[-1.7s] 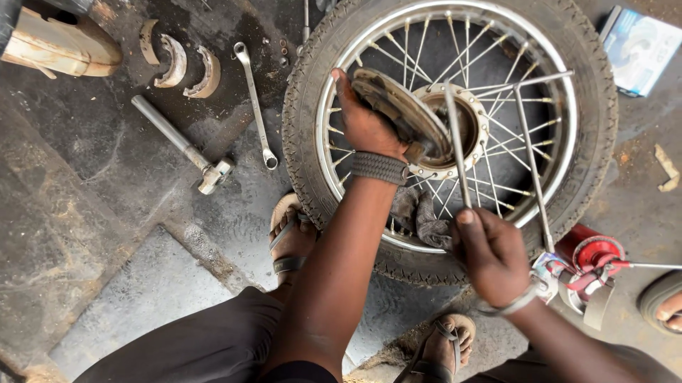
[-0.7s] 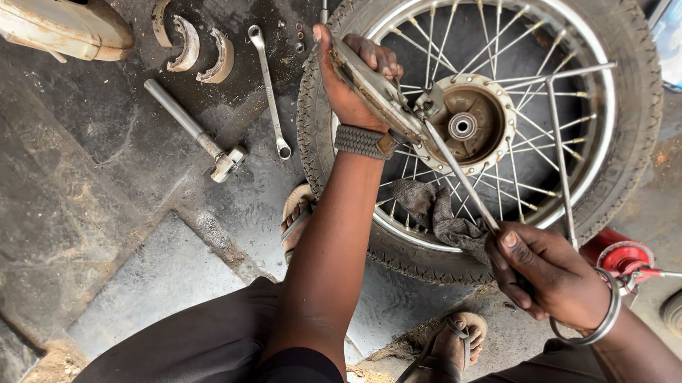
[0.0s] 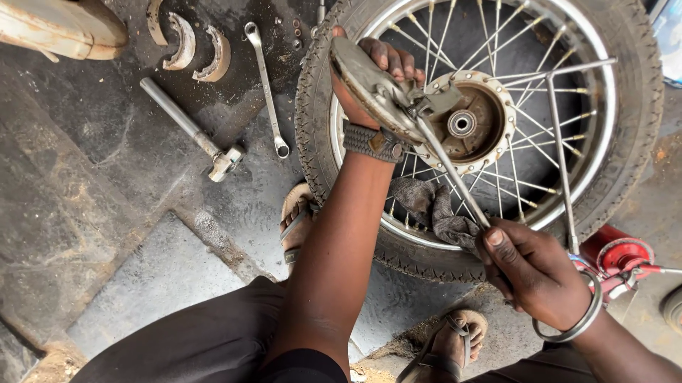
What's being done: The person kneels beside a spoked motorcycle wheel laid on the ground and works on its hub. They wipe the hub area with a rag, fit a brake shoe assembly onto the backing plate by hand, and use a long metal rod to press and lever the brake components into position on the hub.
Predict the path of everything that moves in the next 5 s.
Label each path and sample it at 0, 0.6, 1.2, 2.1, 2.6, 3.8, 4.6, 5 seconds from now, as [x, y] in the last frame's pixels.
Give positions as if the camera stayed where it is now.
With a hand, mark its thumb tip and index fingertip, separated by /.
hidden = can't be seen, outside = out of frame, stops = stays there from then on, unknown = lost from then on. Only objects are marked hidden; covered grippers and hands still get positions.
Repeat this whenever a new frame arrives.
round metal brake backing plate with lever arm: [379, 89] [380, 87] [386, 88] [391, 93] [407, 86] outside outside outside
long steel rod (large screwdriver): [454, 172] [445, 167] [455, 165] [455, 162] [465, 140] [575, 86] [602, 144] [568, 79]
left hand: [334, 37]/[379, 65] [347, 45]/[376, 57] [344, 48]/[374, 65] [342, 52]/[371, 62] [350, 65]/[380, 56] outside outside outside
right hand: [493, 232]/[492, 268] [474, 236]/[464, 265] [490, 229]/[486, 261] [484, 224]/[472, 249] [467, 210]/[457, 232] [569, 194]/[542, 253] [579, 235]/[527, 289] [542, 167]/[510, 224]

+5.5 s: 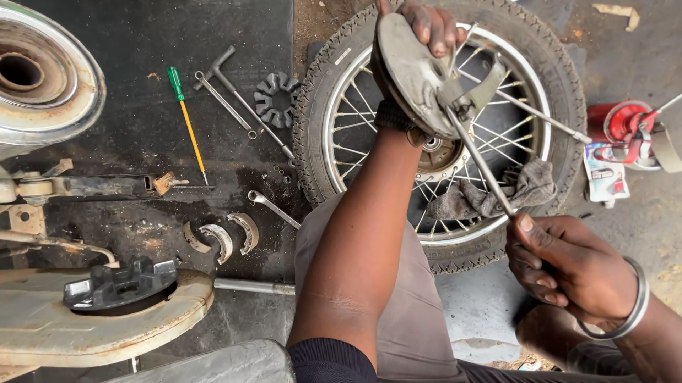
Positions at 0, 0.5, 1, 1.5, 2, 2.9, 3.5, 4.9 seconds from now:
round metal brake backing plate with lever arm: [418, 77] [420, 76] [422, 73] [391, 63] [442, 71] [459, 75] [486, 64] [403, 72]
long steel rod (large screwdriver): [482, 163] [483, 161] [485, 159] [530, 140] [487, 140] [491, 131] [506, 127] [499, 164]
left hand: [378, 1]/[420, 39] outside/[422, 39] [377, 1]/[419, 37] [373, 22]/[401, 38] [437, 35]/[472, 62] [472, 50]/[499, 76] [477, 61]/[498, 79] [319, 21]/[364, 34]
right hand: [525, 220]/[540, 266] [523, 220]/[534, 261] [522, 216]/[530, 259] [550, 208]/[539, 241] [525, 203]/[523, 230] [520, 195]/[519, 235] [500, 196]/[488, 227] [539, 242]/[539, 271]

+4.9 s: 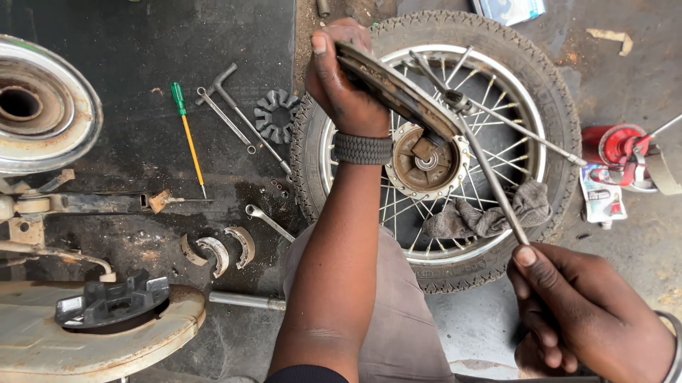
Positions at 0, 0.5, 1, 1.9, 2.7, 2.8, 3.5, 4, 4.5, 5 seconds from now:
round metal brake backing plate with lever arm: [396, 91] [391, 96] [392, 87] [391, 100] [412, 85] [415, 82] [416, 86] [431, 88] stops
long steel rod (large screwdriver): [492, 181] [481, 190] [471, 176] [437, 181] [460, 158] [461, 157] [456, 154] [461, 148] [462, 144] [461, 139]
left hand: [315, 44]/[358, 55] [314, 40]/[354, 50] [318, 44]/[346, 49] [398, 53]/[415, 75] [420, 58]/[445, 72] [412, 57]/[439, 66] [415, 58]/[442, 73] [429, 67]/[464, 84] [429, 76]/[475, 82] [432, 73]/[458, 93]
right hand: [530, 260]/[531, 289] [520, 267]/[524, 298] [476, 242]/[472, 283] [475, 240]/[486, 278] [484, 228]/[482, 266] [482, 225]/[477, 263] [481, 218]/[482, 259] [485, 214]/[483, 255] [485, 207]/[484, 251] [486, 203]/[483, 245]

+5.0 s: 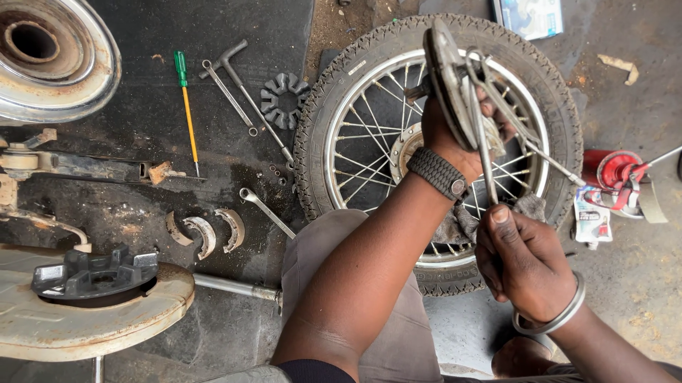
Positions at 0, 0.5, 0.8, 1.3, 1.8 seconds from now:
round metal brake backing plate with lever arm: [452, 85] [486, 72] [434, 81] [431, 91] [425, 94]
long steel rod (large screwdriver): [482, 143] [503, 143] [490, 177] [496, 182] [488, 186]
left hand: [455, 73]/[481, 96] [467, 71]/[481, 71] [399, 40]/[435, 46] [368, 11]/[397, 39] [365, 22]/[394, 44]
right hand: [502, 209]/[494, 251] [498, 211]/[477, 247] [508, 245]/[501, 282] [527, 258]/[523, 288] [508, 256]/[503, 296]

